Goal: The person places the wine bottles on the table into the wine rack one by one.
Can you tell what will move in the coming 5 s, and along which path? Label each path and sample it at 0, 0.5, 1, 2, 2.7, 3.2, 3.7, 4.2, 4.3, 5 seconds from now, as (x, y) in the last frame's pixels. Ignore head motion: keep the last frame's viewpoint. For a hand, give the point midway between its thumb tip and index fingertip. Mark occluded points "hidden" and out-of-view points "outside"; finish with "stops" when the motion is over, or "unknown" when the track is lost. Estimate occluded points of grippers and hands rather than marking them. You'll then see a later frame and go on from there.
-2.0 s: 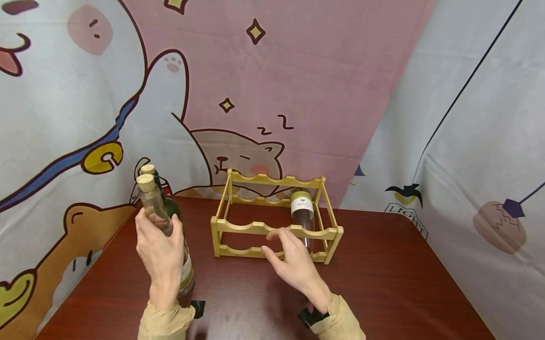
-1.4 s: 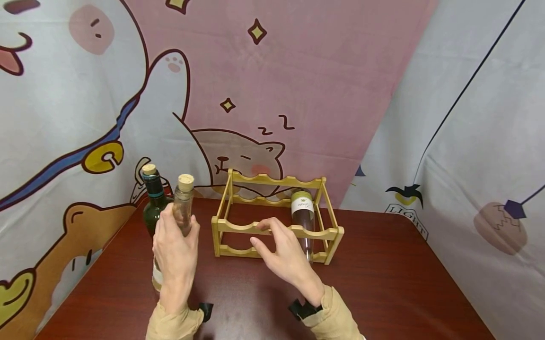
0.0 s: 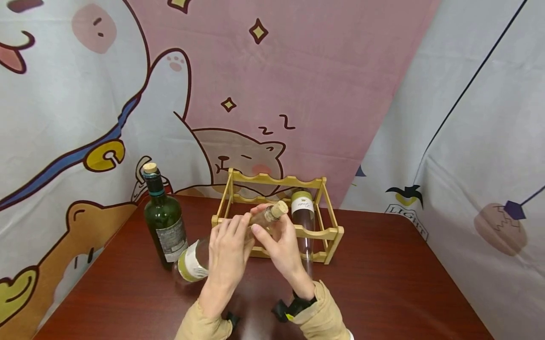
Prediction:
clear wine bottle with white and yellow label: (222, 248) (233, 247) (240, 245) (253, 242) (269, 237) (274, 236) stops
left hand: (255, 226) (265, 232) (267, 232) (274, 237) (261, 240) stops
right hand: (257, 217) (267, 220) (273, 225) (296, 223) (320, 219) (331, 217) (337, 217) (337, 216) (338, 216) (349, 213)

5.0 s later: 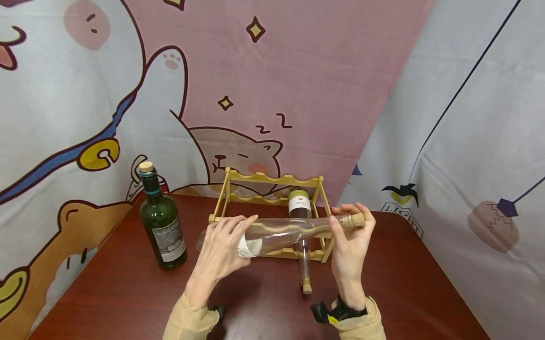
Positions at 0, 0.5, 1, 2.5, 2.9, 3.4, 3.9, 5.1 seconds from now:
clear wine bottle with white and yellow label: (274, 234) (273, 236) (272, 239) (280, 249) (281, 253) (285, 258) (290, 260) (312, 276)
left hand: (255, 239) (254, 240) (255, 242) (263, 250) (267, 254) (270, 256) (277, 258) (245, 221)
right hand: (347, 212) (321, 226) (318, 229) (323, 256) (327, 262) (330, 268) (335, 271) (358, 290)

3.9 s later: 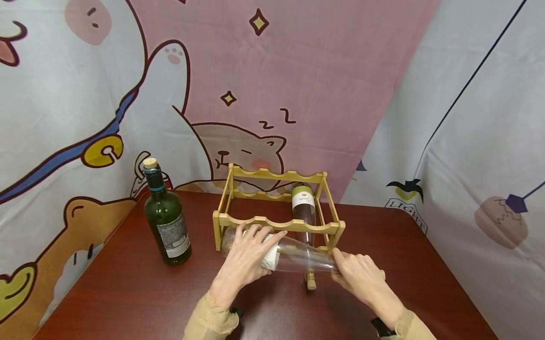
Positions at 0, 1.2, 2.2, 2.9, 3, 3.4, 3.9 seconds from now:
clear wine bottle with white and yellow label: (295, 257) (317, 272) (320, 273) (306, 267) (303, 266) (296, 258) (288, 246)
left hand: (281, 254) (249, 218) (246, 220) stops
right hand: (340, 268) (363, 287) (367, 303) (347, 302) (344, 300) (329, 294) (315, 289)

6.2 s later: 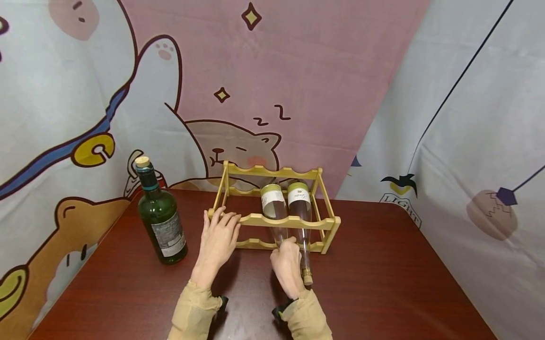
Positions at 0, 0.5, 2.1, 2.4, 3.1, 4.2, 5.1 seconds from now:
right hand: (284, 250) (283, 248) (274, 250) (274, 249) (273, 254) (274, 257) (273, 259)

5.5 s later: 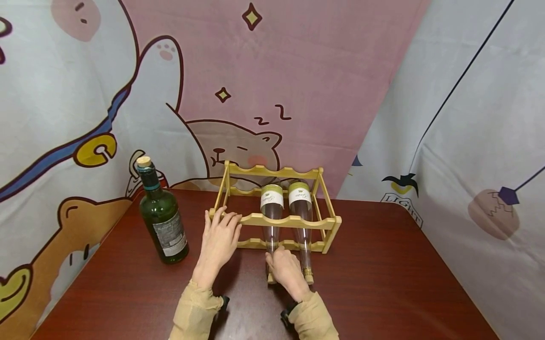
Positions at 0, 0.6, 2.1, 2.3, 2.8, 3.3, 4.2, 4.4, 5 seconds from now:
left hand: (243, 222) (242, 222) (243, 222) (243, 222) (235, 208) (192, 201) (163, 208) stops
right hand: (275, 259) (275, 258) (276, 256) (276, 255) (280, 252) (273, 244) (271, 226) stops

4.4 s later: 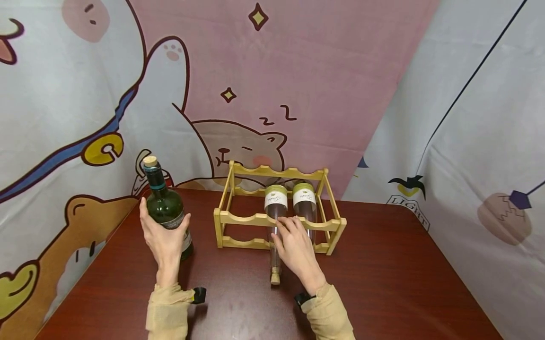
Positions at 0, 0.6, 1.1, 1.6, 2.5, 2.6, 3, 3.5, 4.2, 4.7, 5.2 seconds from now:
dark green wine bottle: (167, 214) (170, 215) (175, 213) (188, 214) (210, 214) (212, 214) (221, 216) (223, 214) (229, 216) (233, 217) (240, 219)
left hand: (168, 207) (172, 207) (180, 204) (201, 206) (229, 213) (232, 213) (239, 210) (241, 213) (252, 217) (255, 220) (257, 219)
right hand: (277, 229) (277, 229) (278, 230) (274, 226) (262, 210) (262, 208) (270, 207) (273, 216) (279, 227) (278, 232) (281, 235)

